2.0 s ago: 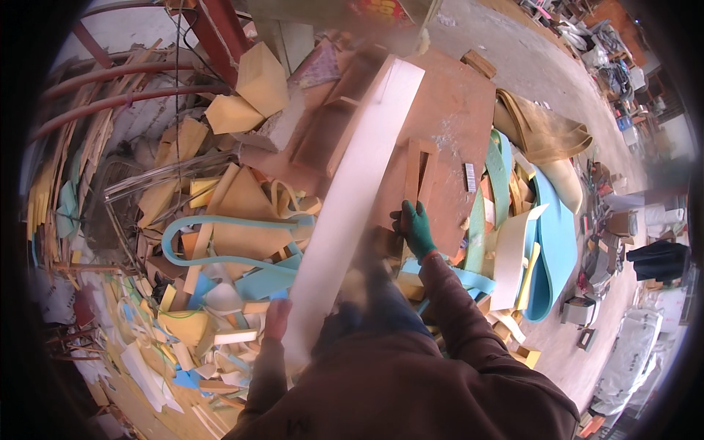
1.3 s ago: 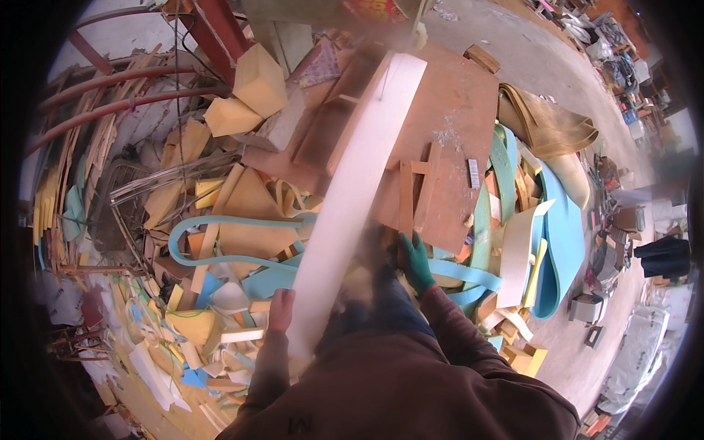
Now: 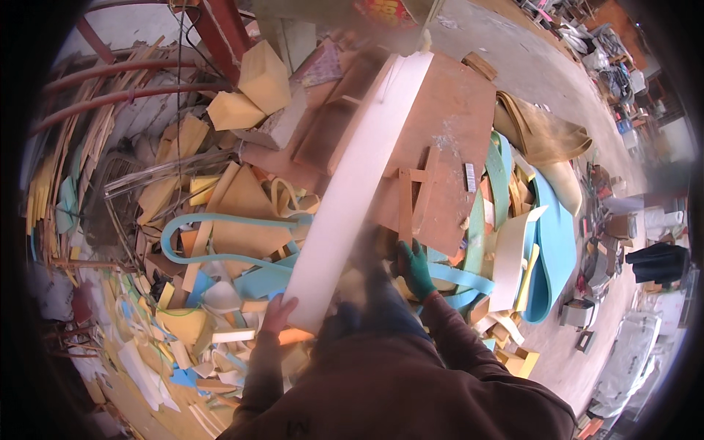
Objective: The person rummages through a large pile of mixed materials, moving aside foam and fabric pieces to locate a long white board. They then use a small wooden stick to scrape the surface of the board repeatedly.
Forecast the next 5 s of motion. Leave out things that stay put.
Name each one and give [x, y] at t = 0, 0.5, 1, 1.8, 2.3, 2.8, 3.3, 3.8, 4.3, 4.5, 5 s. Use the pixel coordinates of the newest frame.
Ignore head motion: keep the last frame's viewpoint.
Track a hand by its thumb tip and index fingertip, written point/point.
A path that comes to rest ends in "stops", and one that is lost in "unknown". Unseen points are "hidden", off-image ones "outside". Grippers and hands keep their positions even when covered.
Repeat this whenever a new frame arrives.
long white foam strip: [350, 187] [361, 168] [368, 150] [375, 142] [379, 131] [377, 130] [377, 130] [377, 129] [380, 126] [382, 120] [386, 109]
T-shaped wooden push stick: [405, 213] [409, 190] [417, 168] [409, 197] [415, 179] [416, 177] [415, 177] [417, 178] [405, 205] [408, 197] [417, 173]
straight wooden stick: [425, 190] [425, 190] [425, 190] hidden hidden [410, 246] [432, 184] stops
left hand: [296, 299]/[295, 296] [303, 273]/[303, 272] [309, 248]/[308, 246] [319, 231]/[319, 231] [318, 215]/[316, 219] [411, 268]/[406, 266] [359, 248]/[356, 260] [330, 229]/[330, 240] [332, 225]/[334, 238] [337, 216]/[337, 229] [347, 196]/[345, 201]
right hand: [402, 244]/[402, 241] [406, 216]/[403, 215] [413, 189]/[411, 196] [410, 226]/[407, 227] [414, 201]/[409, 205] [414, 197]/[411, 203] [406, 210]/[406, 209] [414, 204]/[412, 206] [402, 245]/[404, 239] [405, 233]/[408, 227] [416, 198]/[412, 200]

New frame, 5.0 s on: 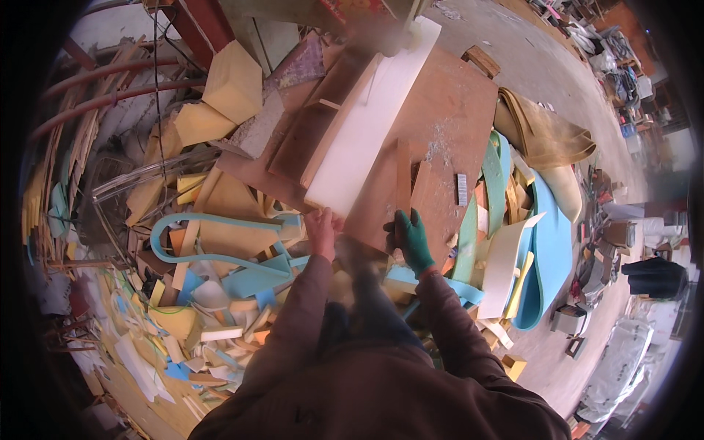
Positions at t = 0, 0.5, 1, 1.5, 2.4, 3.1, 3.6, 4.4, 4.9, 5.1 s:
long white foam strip: [368, 114] [372, 109] [374, 105] [379, 98] [383, 99] [380, 100] [383, 97] [389, 86] [392, 83] [392, 81]
T-shaped wooden push stick: [403, 185] [410, 174] [398, 201] [404, 182] [404, 174] [404, 175] [396, 196] [403, 177] [392, 194] [393, 187]
straight wooden stick: [419, 198] [419, 198] [419, 198] [419, 198] [418, 192] [326, 200] [328, 196] [331, 175] [335, 168] [338, 162]
left hand: [327, 206]/[325, 211] [339, 199]/[332, 193] [347, 197]/[338, 186] [360, 180]/[353, 168] [400, 245]/[395, 223] [321, 228]/[322, 231] [323, 223]/[321, 228] [328, 200]/[328, 205] [330, 191]/[329, 197] [333, 185]/[330, 191]
right hand: [400, 213]/[396, 214] [406, 200]/[402, 204] [398, 232]/[393, 235] [402, 210]/[396, 212] [400, 198]/[399, 200] [399, 196]/[399, 199] [386, 232]/[387, 229] [397, 200]/[394, 203] [393, 224]/[388, 225] [388, 218]/[387, 216]

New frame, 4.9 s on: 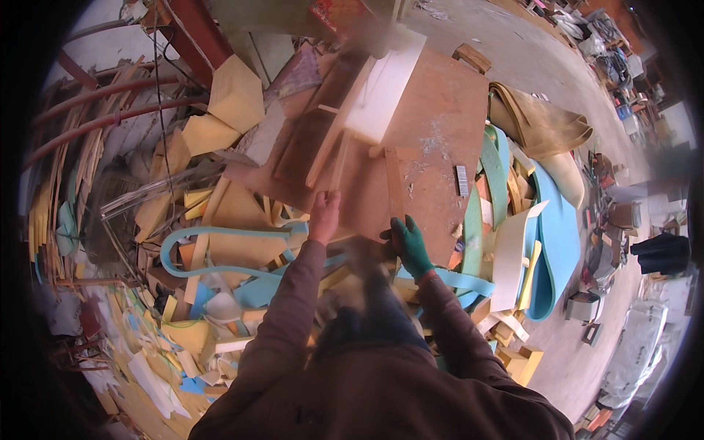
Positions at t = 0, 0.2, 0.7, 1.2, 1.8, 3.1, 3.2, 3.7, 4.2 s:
long white foam strip: [385, 85] [385, 83] [387, 77] [388, 75] [389, 73] [395, 64] [397, 63] [405, 62] [413, 55]
T-shaped wooden push stick: [395, 190] [395, 184] [401, 171] [400, 166] [397, 156] [404, 132] [408, 129] [427, 130] [439, 112]
straight wooden stick: [338, 169] [340, 164] [343, 156] [344, 153] [347, 149] [367, 199] [370, 197] [415, 207] [416, 206]
left hand: [335, 192]/[334, 199] [337, 186]/[335, 193] [340, 176]/[338, 185] [342, 173]/[338, 181] [343, 170]/[340, 177] [359, 230]/[355, 231] [363, 231]/[358, 230] [412, 238]/[406, 224] [415, 169]/[413, 172]
right hand: [398, 218]/[394, 220] [392, 214]/[392, 212] [400, 196]/[398, 199] [400, 195]/[399, 194] [397, 183]/[398, 184] [400, 154]/[401, 154] [405, 151]/[406, 151] [431, 146]/[428, 149] [443, 129]/[437, 133]

